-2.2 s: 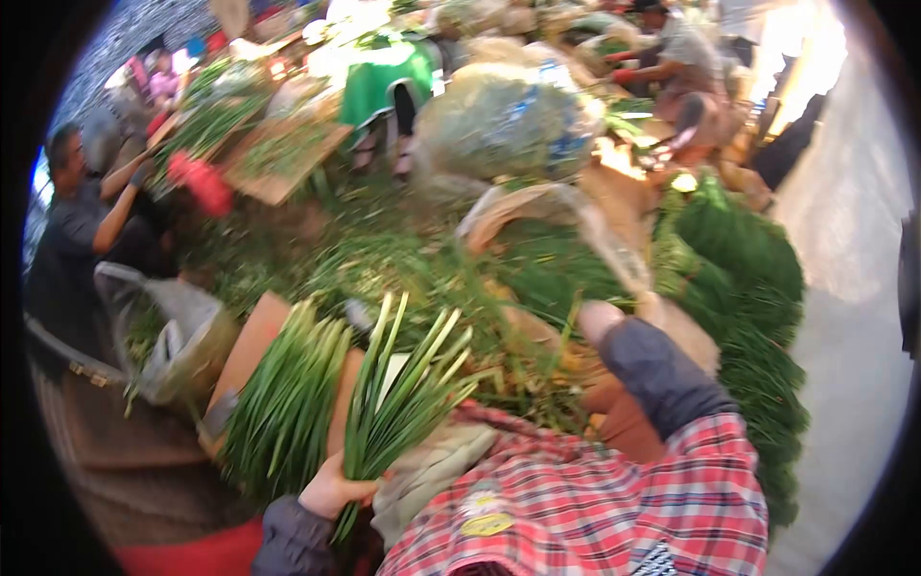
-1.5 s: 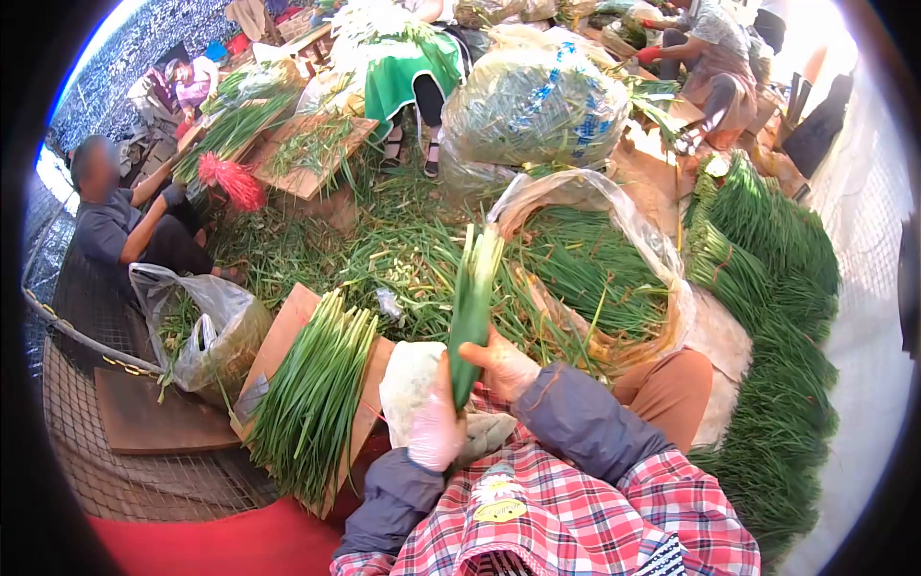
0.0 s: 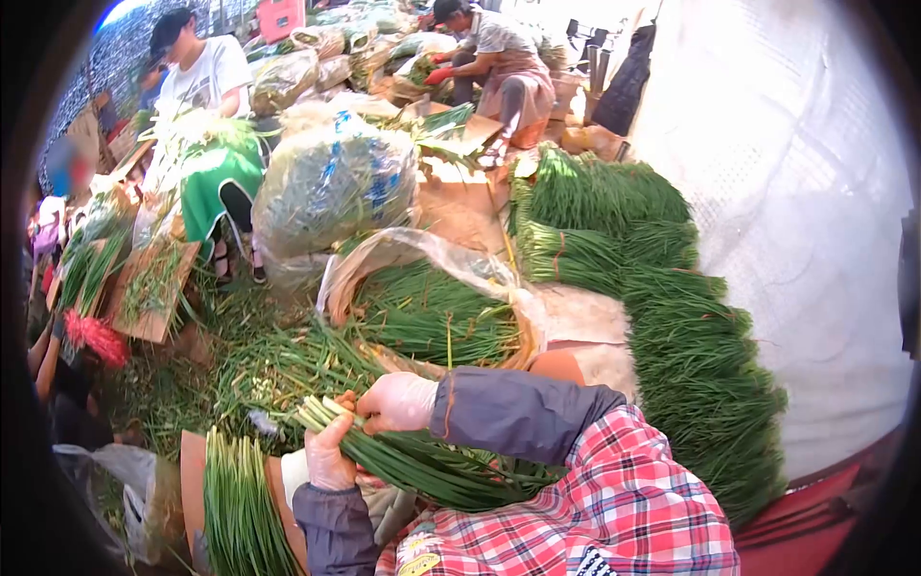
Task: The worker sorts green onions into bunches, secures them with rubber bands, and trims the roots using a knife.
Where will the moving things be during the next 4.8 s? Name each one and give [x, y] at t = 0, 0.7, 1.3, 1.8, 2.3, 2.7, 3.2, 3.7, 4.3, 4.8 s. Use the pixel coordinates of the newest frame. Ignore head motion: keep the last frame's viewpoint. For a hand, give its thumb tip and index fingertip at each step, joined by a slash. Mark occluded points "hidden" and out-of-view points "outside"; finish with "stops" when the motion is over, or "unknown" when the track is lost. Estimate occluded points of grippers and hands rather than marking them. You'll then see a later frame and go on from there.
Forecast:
bunch of green onions: [424, 464] [384, 470] [225, 434] [253, 434] [269, 458] [253, 407] [149, 449] [227, 508] [234, 495] [234, 495]
left hand: [347, 419]/[346, 398] [310, 443]/[308, 424] [138, 489]/[136, 480] [181, 465]/[167, 454] [199, 477]/[193, 471] [288, 455]/[270, 444] [304, 540]/[287, 527] [245, 512]/[205, 496] [251, 512]/[200, 491] [420, 363]/[421, 342]
right hand: [369, 428]/[368, 419] [377, 274]/[385, 270] [412, 450]/[417, 442] [312, 457]/[313, 442] [294, 417]/[274, 401] [319, 424]/[314, 465] [201, 491]/[179, 476] [222, 462]/[197, 443] [483, 333]/[484, 329] [489, 364]/[482, 322]

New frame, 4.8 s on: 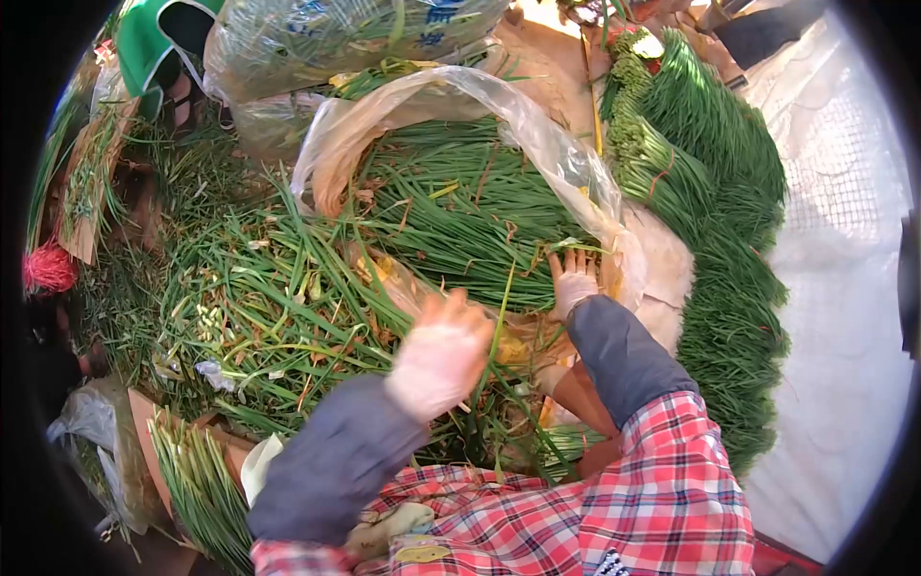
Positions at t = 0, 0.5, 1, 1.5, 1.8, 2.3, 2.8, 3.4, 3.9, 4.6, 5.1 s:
bunch of green onions: hidden [484, 242] [511, 219] [500, 220] [487, 227] [496, 214] [560, 187] [556, 140] [193, 430] [365, 466] outside
left hand: [475, 362]/[483, 322] [500, 387]/[494, 367] [515, 326]/[502, 303] [547, 276]/[538, 268] [536, 290]/[526, 277] [541, 283]/[526, 261] [567, 256]/[562, 245] [531, 332]/[511, 267] [357, 559]/[320, 510] [425, 534]/[406, 513] outside
right hand: [550, 316]/[559, 251] [562, 286]/[565, 236] [582, 249]/[576, 234] [566, 302]/[567, 223] [552, 316]/[556, 233] [561, 278]/[558, 209] [610, 246]/[591, 208] [646, 291]/[608, 239] [445, 514]/[388, 452] [380, 490]/[359, 447] outside

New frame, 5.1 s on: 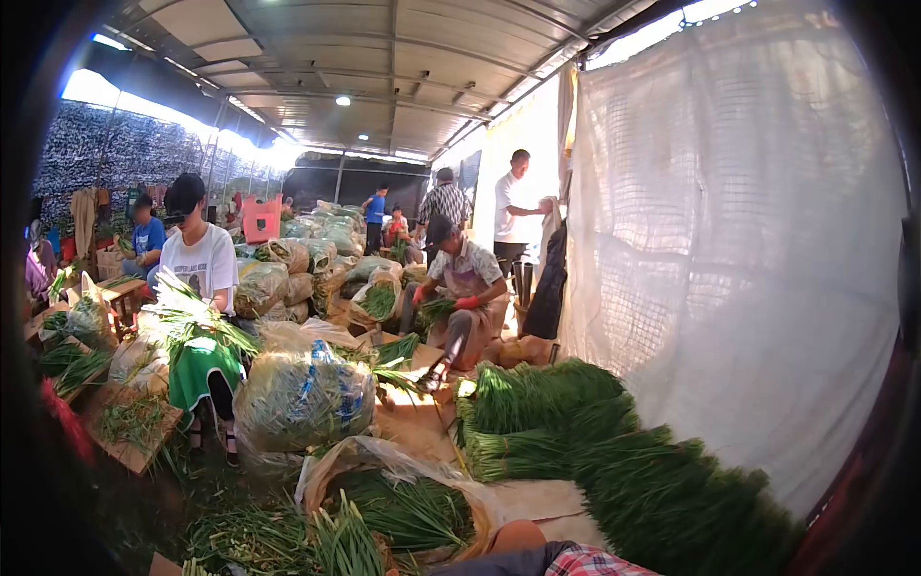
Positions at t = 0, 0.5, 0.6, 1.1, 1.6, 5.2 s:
bunch of green onions: [348, 547] [268, 501] [254, 491] [331, 547] [331, 573] hidden

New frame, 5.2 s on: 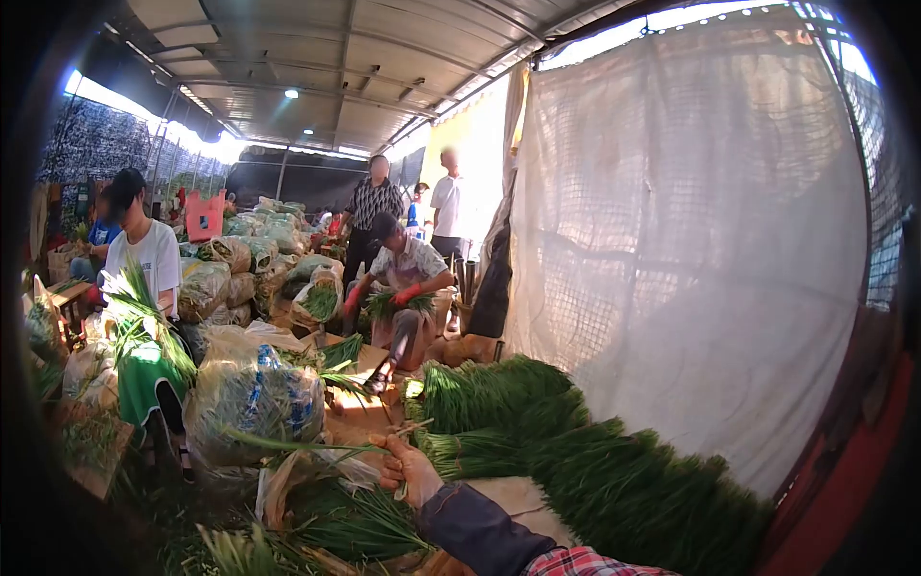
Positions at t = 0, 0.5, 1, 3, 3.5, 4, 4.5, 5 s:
bunch of green onions: hidden hidden hidden [318, 536] [287, 554] outside outside outside

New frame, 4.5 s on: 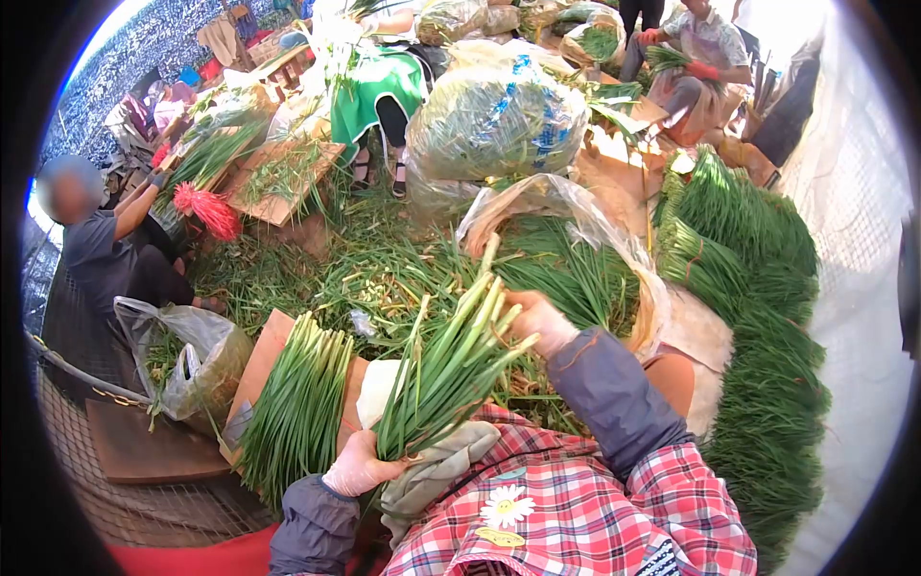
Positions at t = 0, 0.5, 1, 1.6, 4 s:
bunch of green onions: [439, 377] [433, 386] [415, 418] [425, 409] hidden
left hand: [412, 464]/[414, 424] [387, 459]/[387, 407] [379, 457]/[392, 414] [376, 459]/[382, 418] unknown
right hand: [497, 304]/[484, 297] [573, 277]/[566, 269] [452, 411]/[458, 369] [572, 293]/[559, 291] unknown

